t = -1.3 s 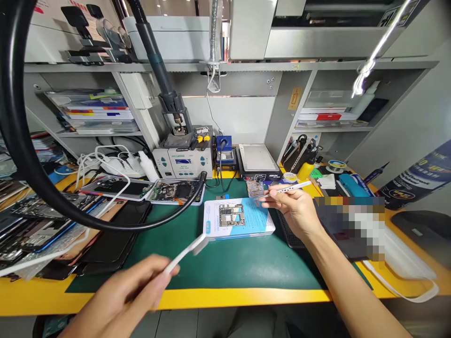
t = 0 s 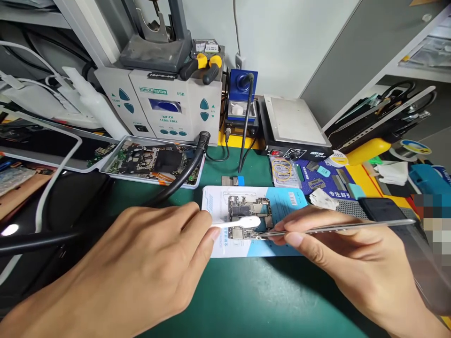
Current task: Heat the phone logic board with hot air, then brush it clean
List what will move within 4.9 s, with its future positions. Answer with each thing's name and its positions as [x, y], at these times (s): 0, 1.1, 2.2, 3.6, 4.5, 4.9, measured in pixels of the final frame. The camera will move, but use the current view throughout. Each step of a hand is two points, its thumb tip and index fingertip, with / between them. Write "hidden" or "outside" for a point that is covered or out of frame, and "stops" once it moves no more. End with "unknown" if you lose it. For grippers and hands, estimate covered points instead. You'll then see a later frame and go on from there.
long perforated metal tweezers: [331, 228] [327, 231] [334, 241] [326, 270] [328, 244] [328, 244]
left hand: [197, 233]/[204, 245] [197, 234]/[203, 246] [188, 238]/[201, 243] [183, 241]/[197, 248] [174, 245]/[192, 256] [179, 241]/[195, 253]
right hand: [284, 230]/[279, 245] [276, 232]/[280, 249] [280, 242]/[278, 245] [283, 252]/[267, 257] [278, 244]/[270, 238] [279, 244]/[272, 240]

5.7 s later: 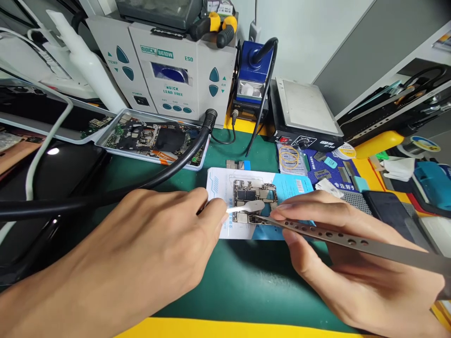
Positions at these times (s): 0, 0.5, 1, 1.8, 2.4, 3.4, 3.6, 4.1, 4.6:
white toothbrush: [235, 209] [236, 209] [234, 207] [235, 209] [235, 209] [233, 216] [234, 219] [236, 222] [239, 227]
long perforated metal tweezers: [345, 241] [337, 200] [306, 173] [315, 177] [315, 180] [318, 175] stops
left hand: [185, 223]/[204, 239] [188, 220]/[202, 236] [183, 218]/[198, 236] [186, 215]/[195, 240] [183, 216]/[194, 239] [188, 224]/[194, 232] [194, 227]/[201, 235] [200, 227]/[202, 238] [209, 232]/[210, 240]
right hand: [283, 231]/[276, 221] [279, 211]/[274, 223] [266, 204]/[266, 177] [268, 203]/[268, 186] [266, 206]/[276, 199] [279, 184]/[295, 177] [278, 183]/[292, 177] [287, 187]/[293, 177] [284, 187]/[292, 177]

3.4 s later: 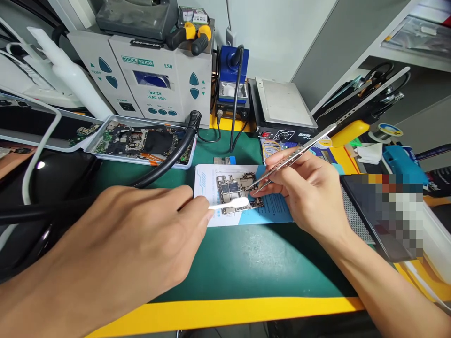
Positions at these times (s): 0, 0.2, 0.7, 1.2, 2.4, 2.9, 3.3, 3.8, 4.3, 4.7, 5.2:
long perforated metal tweezers: [288, 161] [287, 160] [289, 160] [288, 161] [322, 208] [325, 227] [305, 256] [300, 260] [296, 260] [295, 258] [320, 227]
left hand: [179, 216]/[185, 223] [185, 219]/[193, 226] [190, 217]/[193, 228] [197, 220]/[199, 228] [201, 227]/[196, 219] [186, 211]/[187, 220] [183, 212]/[188, 221] [197, 224]/[193, 220] [180, 216]/[183, 224] [183, 212]/[186, 220] [180, 213]/[187, 220]
right hand: [257, 172]/[269, 164] [256, 172]/[267, 165] [264, 175]/[268, 165] [262, 175]/[267, 165] [267, 211]/[272, 209] [273, 206]/[287, 208] [280, 224]/[279, 248] [273, 235]/[272, 254] [277, 233]/[272, 253] [265, 232]/[267, 245] [286, 214]/[275, 211]

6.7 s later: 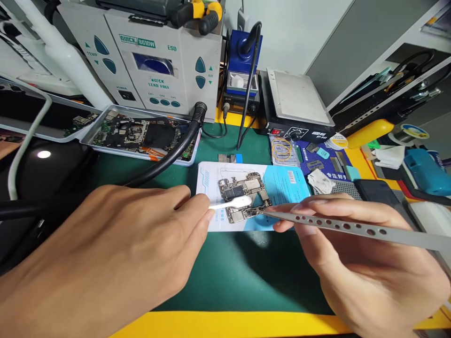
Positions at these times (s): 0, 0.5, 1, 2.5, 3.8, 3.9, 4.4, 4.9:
long perforated metal tweezers: [349, 228] [345, 225] [345, 225] [344, 227] [311, 269] [310, 267] [307, 265] [313, 264]
left hand: [180, 218]/[185, 221] [183, 217]/[184, 219] [182, 218]/[184, 222] [174, 216]/[182, 219] [172, 221]/[184, 237] [175, 220]/[183, 239] stops
right hand: [290, 220]/[302, 218] [288, 221]/[292, 228] [287, 220]/[291, 230] [287, 222]/[289, 228] [276, 267]/[272, 244] [273, 261]/[271, 242] [276, 251]/[278, 247] [271, 256]/[272, 247]

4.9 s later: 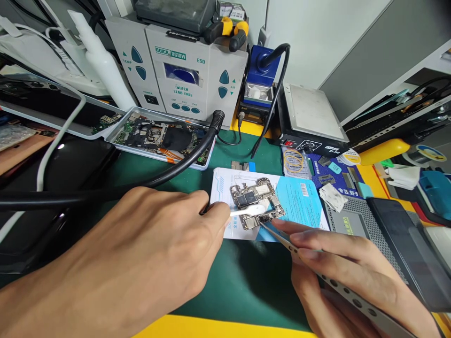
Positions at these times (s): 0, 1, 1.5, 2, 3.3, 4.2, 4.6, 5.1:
white toothbrush: [237, 212] [238, 213] [238, 213] [238, 213] [239, 212] [234, 202] [233, 201] [233, 198]
long perforated metal tweezers: [331, 283] [355, 249] [354, 254] [359, 261] [349, 259] [372, 222] [372, 224] [382, 220]
left hand: [186, 226]/[198, 246] [182, 225]/[199, 242] [185, 224]/[198, 243] [185, 226]/[198, 246] [186, 222]/[197, 241] [192, 209]/[203, 229] [191, 206]/[205, 226] [198, 204]/[201, 216]
right hand: [285, 269]/[287, 260] [301, 234]/[314, 242] [299, 240]/[310, 245] [304, 241]/[314, 247] [300, 241]/[310, 250] [319, 214]/[332, 208] [311, 210]/[318, 216] [324, 201]/[324, 230]

